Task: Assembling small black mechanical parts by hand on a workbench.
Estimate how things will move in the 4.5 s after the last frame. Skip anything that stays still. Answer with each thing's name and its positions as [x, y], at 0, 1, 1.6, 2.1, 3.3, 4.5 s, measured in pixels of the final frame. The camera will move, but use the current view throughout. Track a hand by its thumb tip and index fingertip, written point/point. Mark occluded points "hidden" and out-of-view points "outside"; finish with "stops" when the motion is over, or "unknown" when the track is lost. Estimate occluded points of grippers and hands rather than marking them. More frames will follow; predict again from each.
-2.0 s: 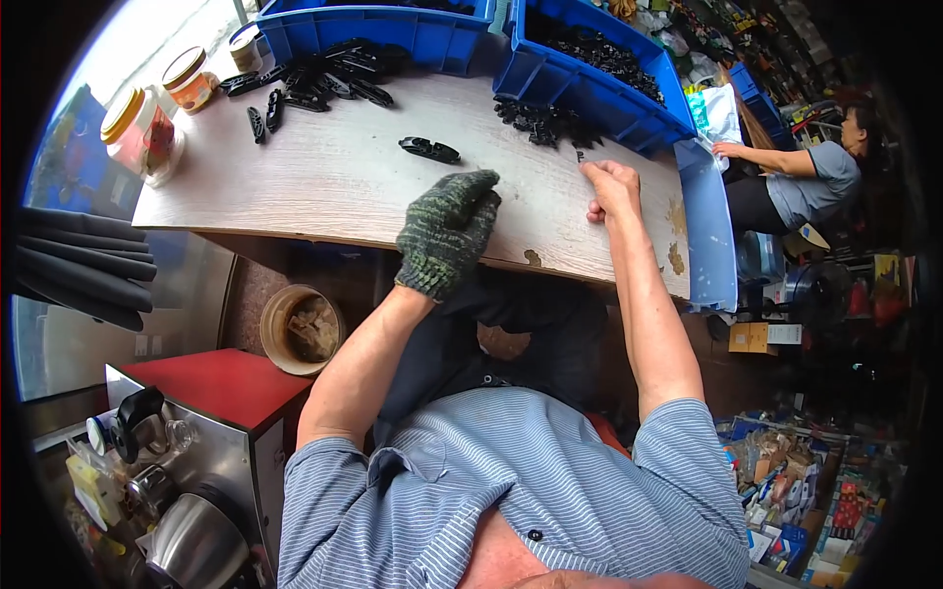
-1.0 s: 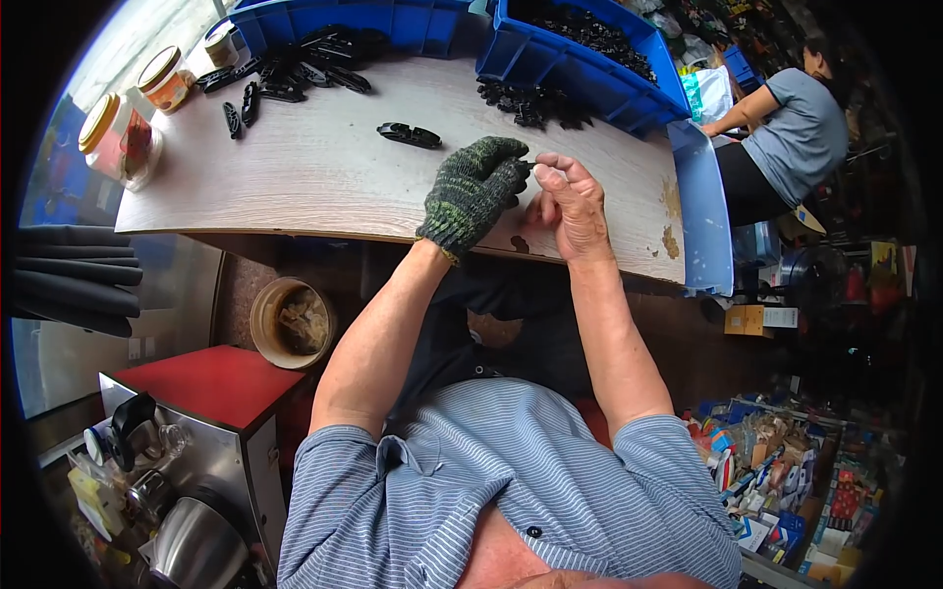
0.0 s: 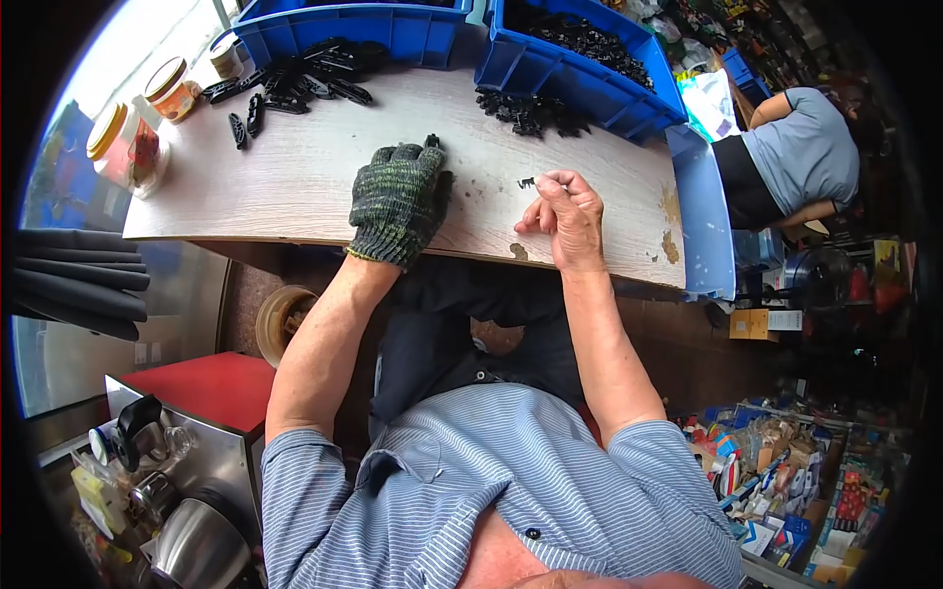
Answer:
black oblong plastic housing: [432, 146] [528, 196] [523, 194] [527, 200] [634, 166] hidden
black oblong plastic housing: [255, 113] [255, 113] [255, 113] [255, 113] [255, 113] [416, 157]
black oblong plastic housing: [237, 131] [237, 131] [237, 131] [237, 131] [316, 140] [318, 156]
left hand: [444, 178]/[436, 158] [526, 207]/[525, 188] [518, 188]/[513, 184] [521, 201]/[517, 189] [327, 167]/[334, 141] [421, 188]/[420, 156]
right hand: [541, 179]/[540, 181] [544, 191]/[543, 188] [541, 182]/[539, 188] [539, 191]/[546, 210] [647, 176]/[635, 187] [516, 123]/[521, 126]

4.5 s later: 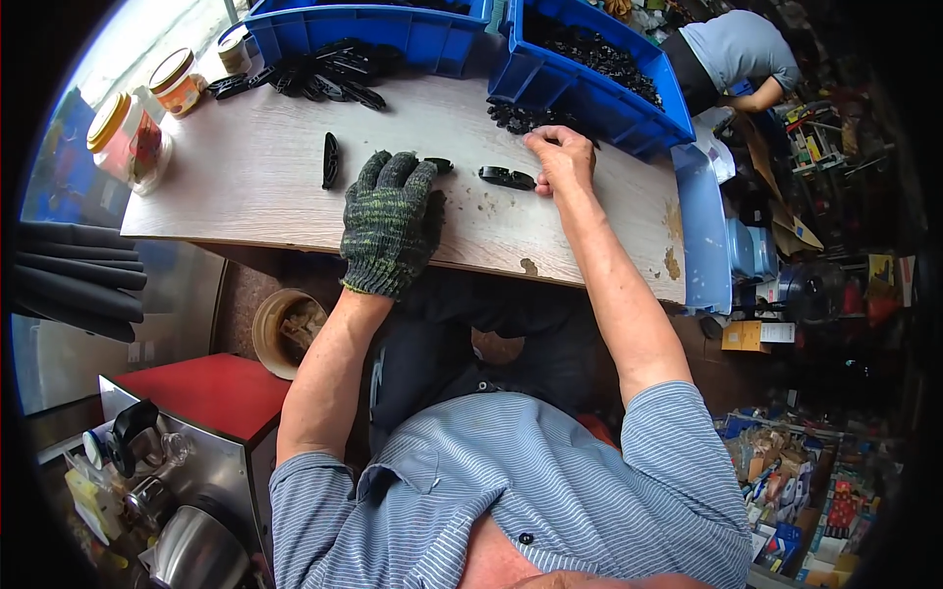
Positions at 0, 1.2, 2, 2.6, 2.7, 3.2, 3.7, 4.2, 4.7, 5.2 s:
black oblong plastic housing: [507, 178] [507, 178] [507, 178] [522, 186] [526, 183] [498, 181] [506, 192] [533, 212] stops
small black clip: hidden [537, 159] [517, 198] [539, 201] [540, 201] [542, 202] [546, 201] hidden hidden hidden
left hand: [434, 198]/[435, 166] [458, 200]/[447, 173] [507, 191]/[511, 192] [521, 183]/[509, 160] [521, 197]/[514, 179] [501, 212]/[496, 196] [493, 202]/[486, 188] [510, 221]/[513, 194] [529, 230]/[523, 203] [523, 209]/[519, 207]
right hand: [528, 136]/[532, 139] [533, 169]/[538, 171] [520, 212]/[524, 199] [554, 205]/[556, 208] [555, 203]/[557, 205] [557, 207]/[557, 208] [562, 206]/[561, 207] [553, 212]/[551, 209] [543, 214]/[544, 208] [542, 210]/[539, 206]

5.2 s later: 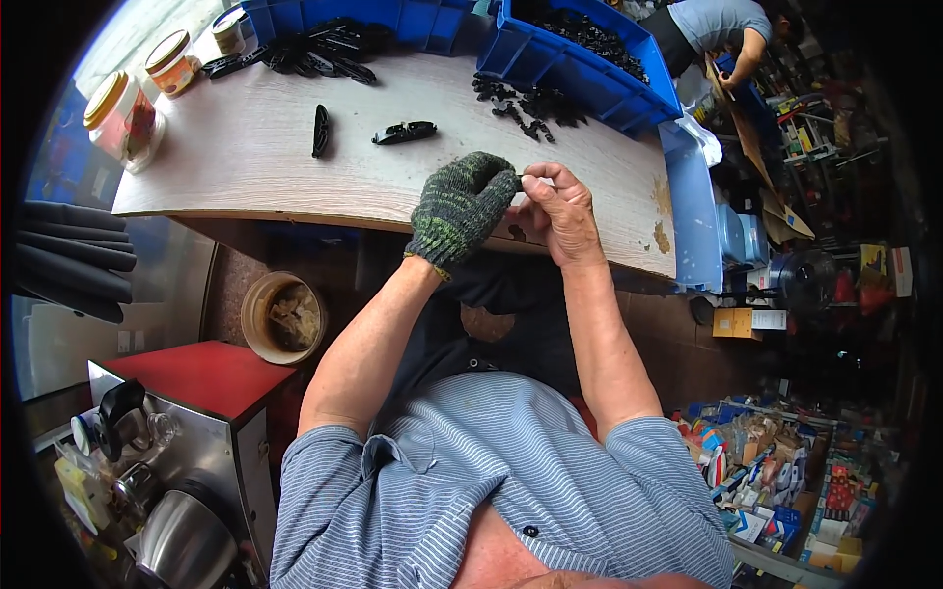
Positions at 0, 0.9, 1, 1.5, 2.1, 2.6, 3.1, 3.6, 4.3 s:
black oblong plastic housing: [517, 183] [532, 182] [562, 169] [676, 158] hidden hidden hidden hidden hidden
left hand: [511, 176]/[507, 176] [513, 187]/[508, 173] [508, 184]/[503, 169] [484, 181]/[483, 165] [492, 199]/[492, 178] [492, 201]/[492, 180] [490, 205]/[493, 185] stops
right hand: [529, 177]/[527, 174] [549, 176]/[552, 198] [586, 165]/[582, 187] [585, 143]/[588, 151] [497, 109]/[503, 112] [502, 114]/[508, 117] [503, 120]/[511, 121] stops

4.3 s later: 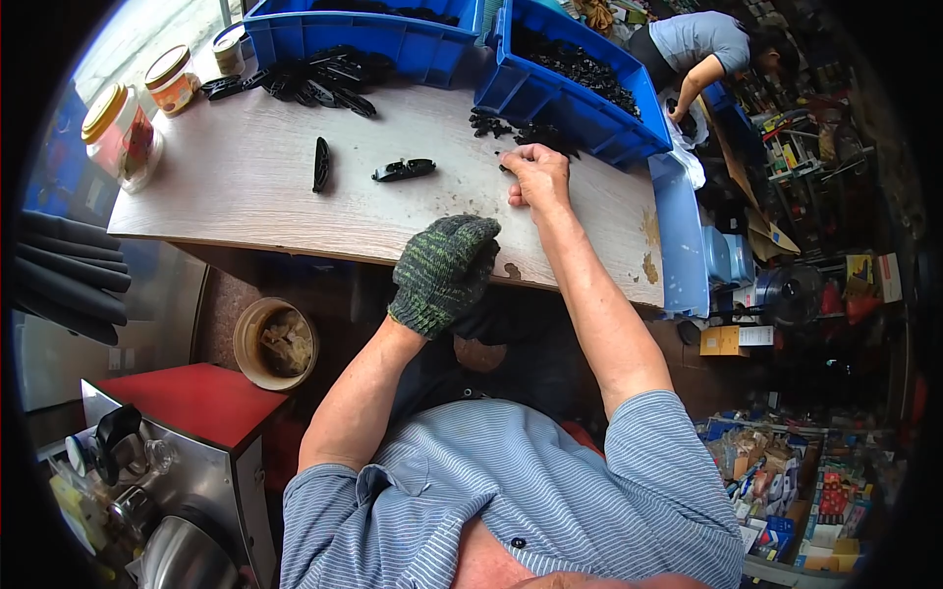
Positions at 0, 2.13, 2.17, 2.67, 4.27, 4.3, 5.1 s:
black oblong plastic housing: [404, 171] [485, 210] [484, 210] [483, 213] [530, 204] [545, 200] hidden
black oblong plastic housing: [321, 165] [321, 165] [321, 165] [321, 165] [321, 165] [321, 165] [362, 152]
small black clip: [504, 168] [496, 202] [495, 202] hidden hidden hidden hidden
left hand: [487, 251]/[494, 227] [475, 218]/[476, 194] [475, 218]/[477, 195] [476, 215]/[478, 198] [389, 183]/[377, 159] [359, 171]/[345, 145] [371, 170]/[373, 142]
right hand: [501, 155]/[507, 159] [503, 203]/[502, 200] [502, 204]/[502, 200] [496, 207]/[496, 202] [553, 198]/[551, 222] [569, 195]/[565, 219] [528, 164]/[534, 167]

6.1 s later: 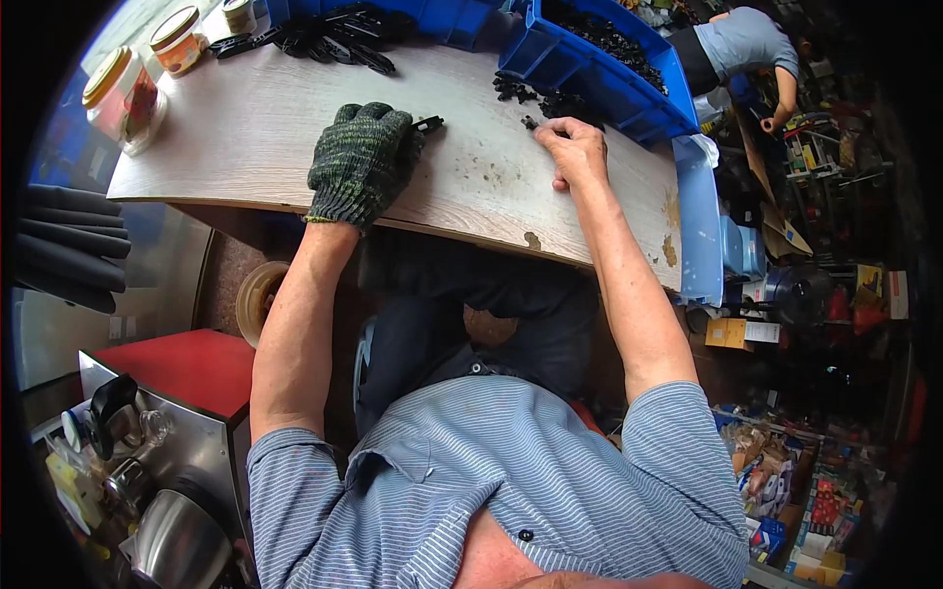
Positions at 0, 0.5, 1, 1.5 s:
left hand: [414, 137]/[404, 127] [408, 137]/[400, 124] [384, 123]/[379, 106] [389, 143]/[392, 120]

